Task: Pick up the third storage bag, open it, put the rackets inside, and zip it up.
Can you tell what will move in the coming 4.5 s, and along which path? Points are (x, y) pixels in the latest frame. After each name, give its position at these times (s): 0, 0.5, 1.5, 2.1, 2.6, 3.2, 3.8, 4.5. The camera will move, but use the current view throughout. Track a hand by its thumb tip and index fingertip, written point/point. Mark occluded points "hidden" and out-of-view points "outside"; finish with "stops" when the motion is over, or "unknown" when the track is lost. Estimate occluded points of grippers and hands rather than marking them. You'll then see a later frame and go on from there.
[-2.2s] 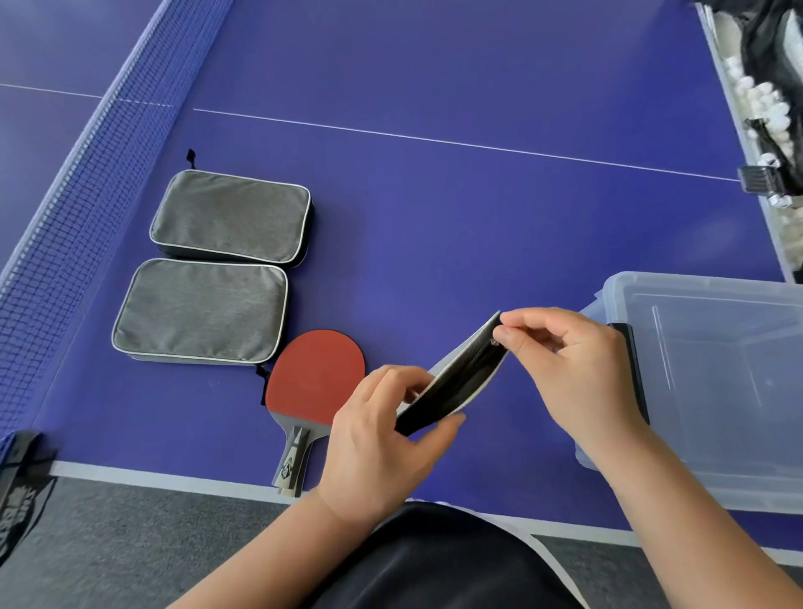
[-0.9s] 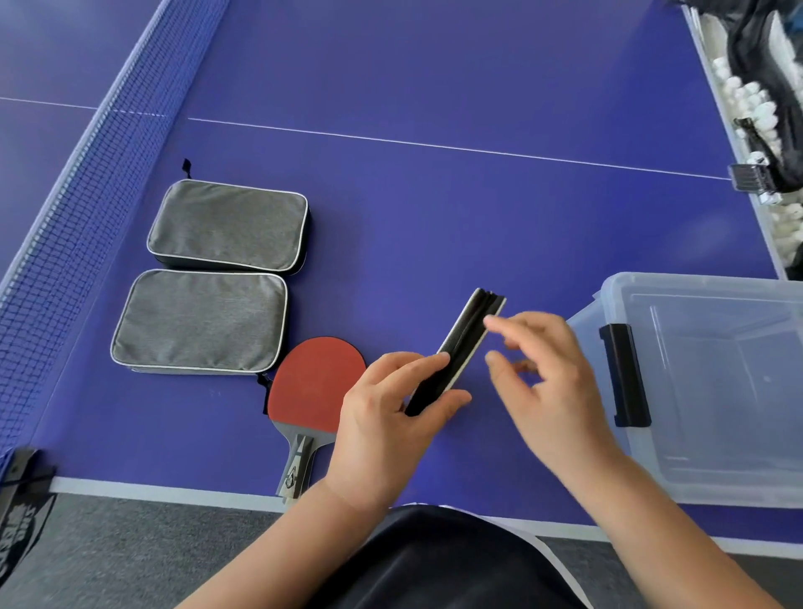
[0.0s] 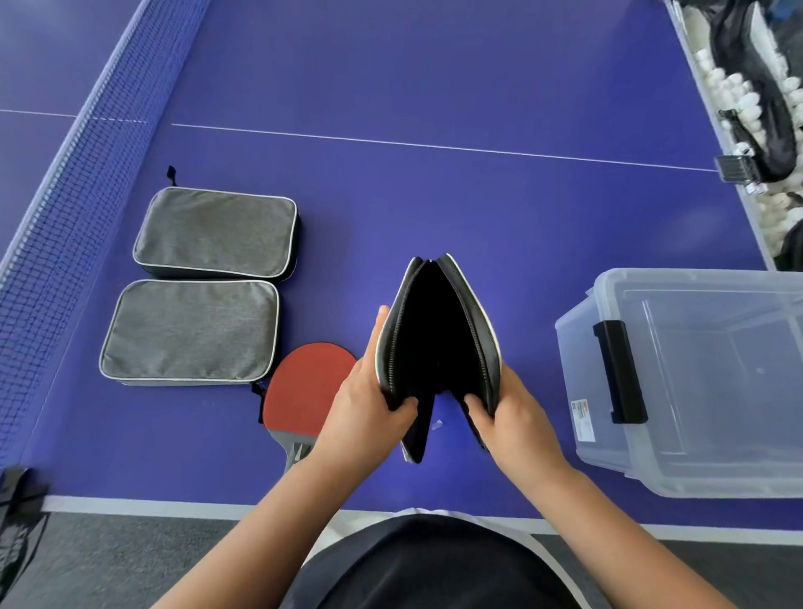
gray zippered racket bag: (437, 345) (425, 273) (418, 252) (411, 265) stops
red table tennis racket: (305, 396) (305, 396) (305, 396) (305, 396) (312, 397) (311, 398) (469, 258) (462, 255)
left hand: (409, 400)/(395, 316) (370, 305)/(339, 247) (394, 294)/(382, 262) (367, 363)/(342, 326) (321, 467)/(284, 443) (314, 475)/(285, 449) (476, 320)/(452, 292) (475, 306)/(440, 285)
right hand: (470, 395)/(480, 352) (490, 297)/(513, 247) (450, 295)/(460, 273) (403, 342)/(413, 317) (349, 415)/(375, 394) (338, 405)/(359, 391) (495, 267)/(501, 262) (486, 255)/(489, 251)

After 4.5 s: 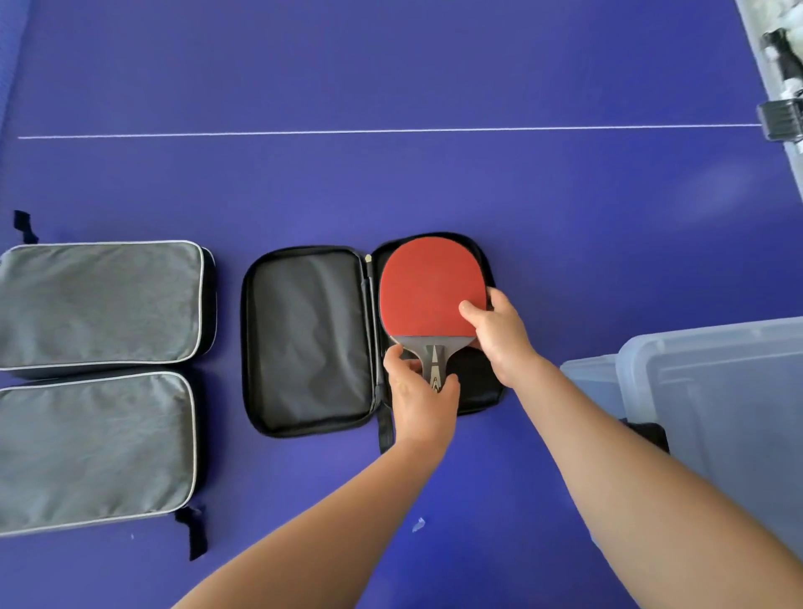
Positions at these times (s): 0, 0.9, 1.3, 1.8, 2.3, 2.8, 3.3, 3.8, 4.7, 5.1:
gray zippered racket bag: (368, 337) (368, 337) (368, 337) (368, 337) (360, 382) (398, 404) (438, 366) (433, 369) (403, 528) outside
red table tennis racket: (432, 301) (422, 336) (426, 336) (428, 336) (428, 336) (428, 336) hidden hidden hidden hidden
left hand: (454, 374)/(407, 345) (458, 422)/(405, 375) (445, 428)/(412, 378) (377, 419)/(343, 389) (275, 405)/(210, 388) (391, 392)/(375, 351) (480, 366)/(485, 362) (434, 377)/(393, 331) (362, 478)/(317, 453) (254, 500)/(283, 504)
right hand: (463, 298)/(468, 285) (454, 338)/(479, 317) (462, 336)/(484, 312) (416, 390)/(426, 350) (401, 417)/(405, 381) (461, 368)/(468, 332) (487, 347)/(491, 326) (460, 356)/(493, 326) (421, 481)/(444, 427) (404, 583)/(428, 507)

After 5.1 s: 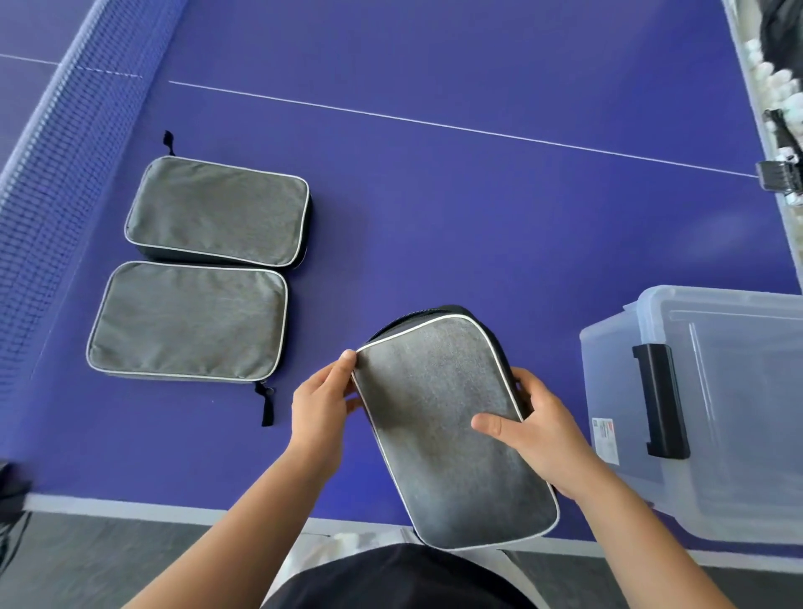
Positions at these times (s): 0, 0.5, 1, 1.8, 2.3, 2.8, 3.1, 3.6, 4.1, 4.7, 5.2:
gray zippered racket bag: (454, 429) (436, 447) (407, 433) (425, 414) (438, 411) (438, 406) (442, 411) (485, 409) (489, 415) (464, 405) (438, 411)
left hand: (352, 355)/(370, 366) (329, 383)/(340, 387) (321, 360)/(331, 369) (388, 394)/(402, 407) (397, 412)/(416, 402) (392, 412)/(400, 393) (494, 432)/(491, 402) (514, 419)/(514, 407) (534, 418)/(539, 399) (474, 419)/(483, 404) (454, 422)/(470, 413)
right hand: (470, 417)/(490, 373) (454, 452)/(472, 401) (422, 450)/(428, 395) (379, 409)/(386, 398) (414, 395)/(410, 396) (523, 411)/(520, 413) (538, 413)/(533, 410) (591, 403)/(588, 399) (592, 394)/(584, 391) (564, 385)/(564, 390) (531, 399)/(521, 408)

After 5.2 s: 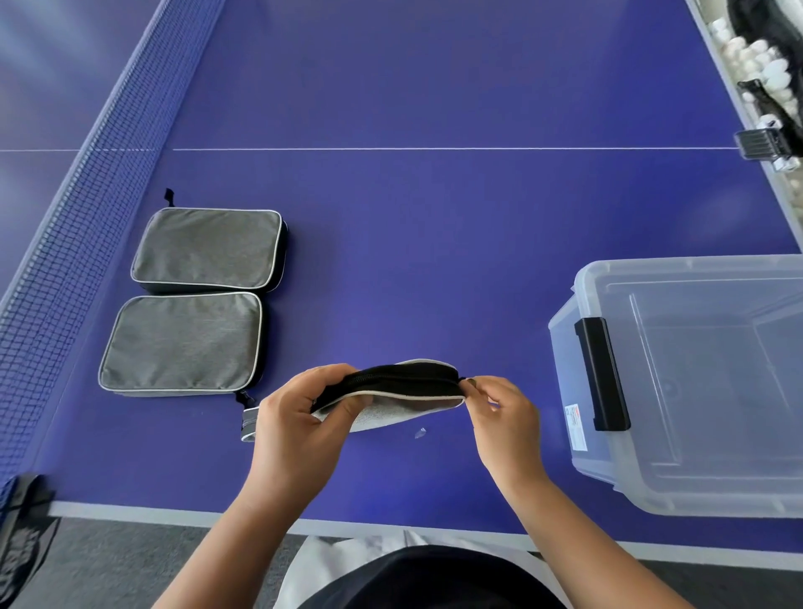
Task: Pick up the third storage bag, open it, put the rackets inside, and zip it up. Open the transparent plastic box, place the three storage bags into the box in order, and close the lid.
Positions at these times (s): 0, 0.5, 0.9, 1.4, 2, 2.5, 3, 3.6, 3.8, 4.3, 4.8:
gray zippered racket bag: (374, 397) (365, 395) (358, 391) (365, 414) (366, 454) (363, 451) (331, 456) stops
left hand: (361, 396)/(366, 384) (359, 392)/(364, 379) (303, 405)/(238, 371) (304, 421)/(268, 405) (304, 465)/(266, 444) (303, 465)/(265, 439) (441, 433)/(425, 406) (640, 365)/(599, 330) (628, 360)/(605, 337) (623, 361)/(598, 332) (595, 363)/(593, 333)
right hand: (467, 381)/(460, 391) (406, 408)/(423, 346) (405, 396)/(409, 357) (416, 393)/(410, 383) (404, 437)/(433, 418) (402, 440)/(443, 418) (493, 429)/(512, 383) (635, 380)/(630, 341) (633, 378)/(624, 342) stops

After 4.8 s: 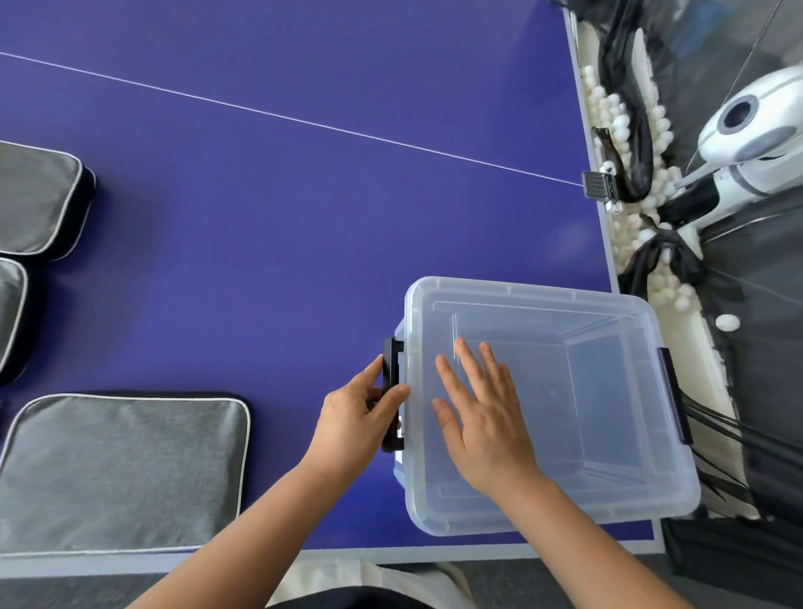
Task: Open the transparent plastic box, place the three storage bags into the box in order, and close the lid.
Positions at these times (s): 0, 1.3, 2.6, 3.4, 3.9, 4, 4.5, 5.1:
transparent plastic box lid: (547, 402) (547, 402) (547, 402) (547, 404) (553, 403) (554, 400) (488, 366) (259, 249)
left hand: (404, 383)/(403, 354) (666, 407)/(635, 367) (613, 396)/(579, 353) (503, 406)/(403, 385) (509, 407)/(403, 384) (504, 408)/(398, 384) (417, 378)/(308, 361) (148, 240)/(66, 229)
right hand: (439, 397)/(441, 357) (670, 387)/(674, 356) (666, 406)/(674, 378) (653, 413)/(668, 382) (655, 411)/(670, 383) (656, 408)/(674, 378) (598, 373)/(626, 343) (383, 266)/(440, 245)

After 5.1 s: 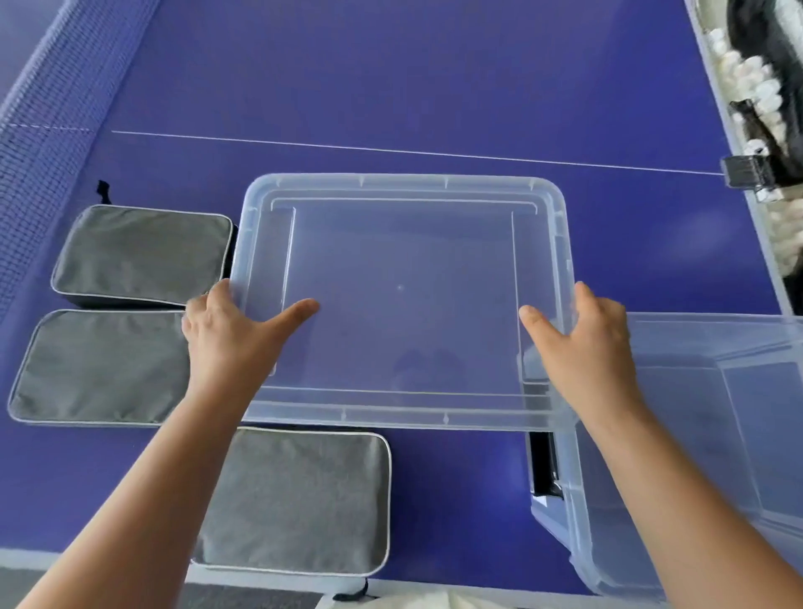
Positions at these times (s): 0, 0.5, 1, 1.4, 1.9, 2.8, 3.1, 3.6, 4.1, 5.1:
gray zippered racket bag: (299, 502) (299, 502) (299, 502) (299, 502) (299, 502) (296, 495) (296, 483) (403, 470) (760, 469) (650, 439)
transparent plastic box lid: (401, 296) (358, 269) (369, 288) stops
left hand: (311, 298)/(243, 290) (289, 271)/(234, 263) (309, 292)/(260, 281) (309, 313)/(258, 293) (289, 426)/(236, 388) (268, 477)/(206, 473) (266, 473)/(196, 469) (361, 475)/(266, 444) (726, 491)/(588, 412) (645, 451)/(572, 429)
right hand: (527, 306)/(584, 277) (440, 278)/(493, 269) (433, 301)/(480, 297) (418, 318)/(470, 300) (342, 438)/(393, 388) (325, 502)/(389, 445) (332, 482)/(393, 423) (474, 469)/(555, 378) outside (694, 439)/(729, 405)

